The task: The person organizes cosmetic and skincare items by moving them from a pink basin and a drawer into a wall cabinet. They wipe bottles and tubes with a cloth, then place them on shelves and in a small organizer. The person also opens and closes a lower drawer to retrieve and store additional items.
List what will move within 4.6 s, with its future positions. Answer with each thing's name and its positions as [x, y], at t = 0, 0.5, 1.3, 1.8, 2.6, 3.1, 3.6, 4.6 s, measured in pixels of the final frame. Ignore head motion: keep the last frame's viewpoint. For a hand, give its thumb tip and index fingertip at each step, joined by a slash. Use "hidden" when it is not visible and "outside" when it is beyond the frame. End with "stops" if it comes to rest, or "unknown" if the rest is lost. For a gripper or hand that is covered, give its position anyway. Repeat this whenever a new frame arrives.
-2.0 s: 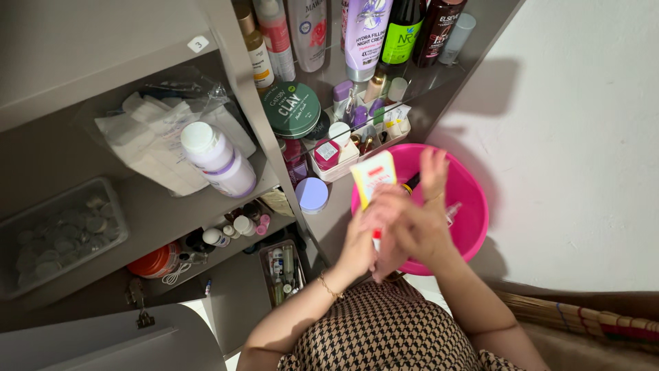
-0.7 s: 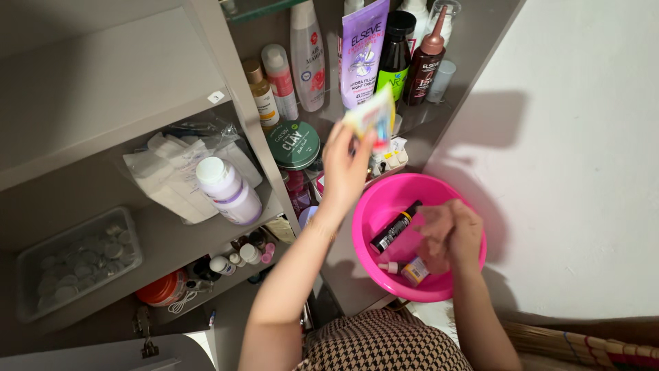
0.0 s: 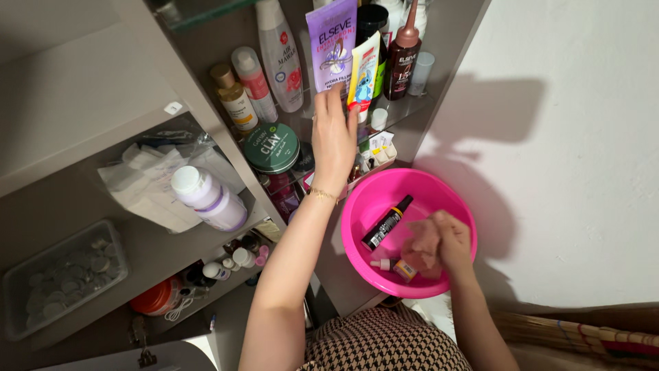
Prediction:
yellow and white cartoon tube: [364, 76] [361, 90] [361, 90] [361, 90] [361, 90] hidden hidden hidden
pink cloth: [423, 247] [438, 246] [380, 239] [358, 255] [337, 323] [333, 335] [321, 348] outside
black spray bottle with yellow band: [386, 224] [396, 211] [395, 199] [367, 211] [334, 231] [347, 218] stops
mauve rectangular basket of toiletries: [279, 302] [279, 302] [279, 302] [279, 302] [279, 302] [279, 302] [271, 316] outside
left hand: [356, 106]/[340, 83] [384, 218]/[385, 213] [393, 224]/[401, 213] [364, 236]/[367, 217] [331, 243]/[312, 225] [271, 340]/[260, 343] [288, 344]/[285, 357] outside
right hand: [441, 216]/[430, 223] [469, 228]/[470, 225] [385, 252]/[382, 233] [362, 247]/[363, 236] [353, 328]/[337, 320] [349, 348]/[332, 341] [330, 353]/[320, 349] outside

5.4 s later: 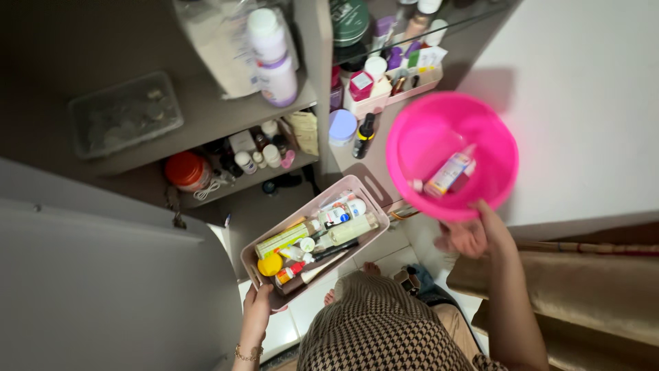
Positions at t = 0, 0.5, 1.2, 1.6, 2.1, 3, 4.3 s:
pink cloth: [463, 237] outside [473, 353] [466, 303] [423, 256] [491, 270] [445, 263]
mauve rectangular basket of toiletries: [314, 239] [405, 189] [465, 157] stops
pink plastic basin: [452, 156] [512, 285] [434, 274] [394, 286] [300, 299] [310, 259] [307, 256]
gray drawer with gold handle: [399, 211] [399, 211] [399, 211] [399, 211] [441, 213] [482, 218] [482, 218]
left hand: [267, 285]/[271, 280] [354, 230]/[353, 220] [400, 224]/[384, 202] [342, 305]/[338, 283] [271, 347]/[260, 332] [287, 312]/[275, 299] [289, 308]/[275, 297]
right hand: [476, 200]/[450, 210] [545, 339]/[529, 341] [465, 314]/[454, 312] [447, 270]/[441, 272] [417, 247]/[422, 235] [497, 259]/[504, 247] [438, 275]/[444, 273]

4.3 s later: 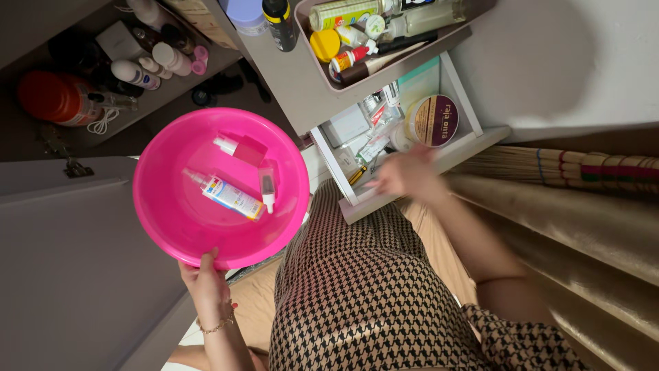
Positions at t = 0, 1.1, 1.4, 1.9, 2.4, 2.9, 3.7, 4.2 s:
pink cloth: [395, 176] [327, 124] [363, 178] [448, 135] [464, 121] [363, 166] [415, 136] [443, 130]
pink plastic basin: [221, 189] [218, 191] [217, 191] [211, 180] [211, 183] [211, 185] [224, 190] [231, 187]
round Raja Onta jar: [432, 122] [432, 122] [432, 122] [432, 122] [419, 118] [335, 162] [293, 88] [293, 88]
right hand: [386, 190]/[394, 187] [325, 128]/[328, 124] [366, 183]/[366, 173] [441, 121]/[455, 108] [408, 153]/[416, 93] [362, 190]/[341, 118] [403, 132]/[402, 123] [399, 140]/[401, 114]

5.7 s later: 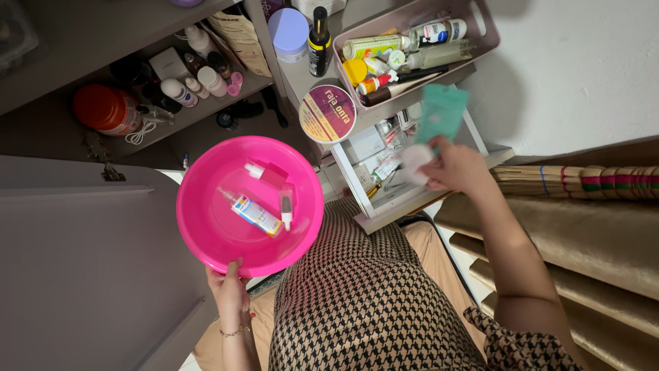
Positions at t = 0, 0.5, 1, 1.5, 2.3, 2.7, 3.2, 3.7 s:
pink cloth: [437, 173] [408, 182] [457, 220] [420, 203] [404, 144] [394, 130] [327, 150] [269, 188]
pink plastic basin: [250, 206] [257, 207] [251, 204] [200, 200] [229, 194] [193, 194] [221, 185] [225, 161]
gray drawer with gold handle: [412, 160] [412, 160] [412, 160] [396, 144] [383, 110] [383, 110] [383, 110] hidden
teal sachet: [441, 115] [370, 146] [359, 152] [359, 152] hidden hidden hidden hidden
round white powder compact: [416, 163] [369, 178] [427, 214] [396, 205] [378, 147] [356, 133] [275, 156] [236, 204]
left hand: [237, 259]/[219, 250] [241, 258]/[225, 247] [237, 256]/[222, 249] [204, 265]/[187, 253] [196, 248]/[186, 237] [178, 251]/[161, 247] [212, 212]/[200, 212] [209, 187]/[198, 189]
right hand: [424, 171]/[435, 146] [381, 179]/[378, 180] [441, 215]/[430, 208] [402, 199]/[395, 195] [387, 142]/[375, 139] [382, 131]/[365, 122] [312, 158]/[306, 138] [275, 211]/[263, 195]

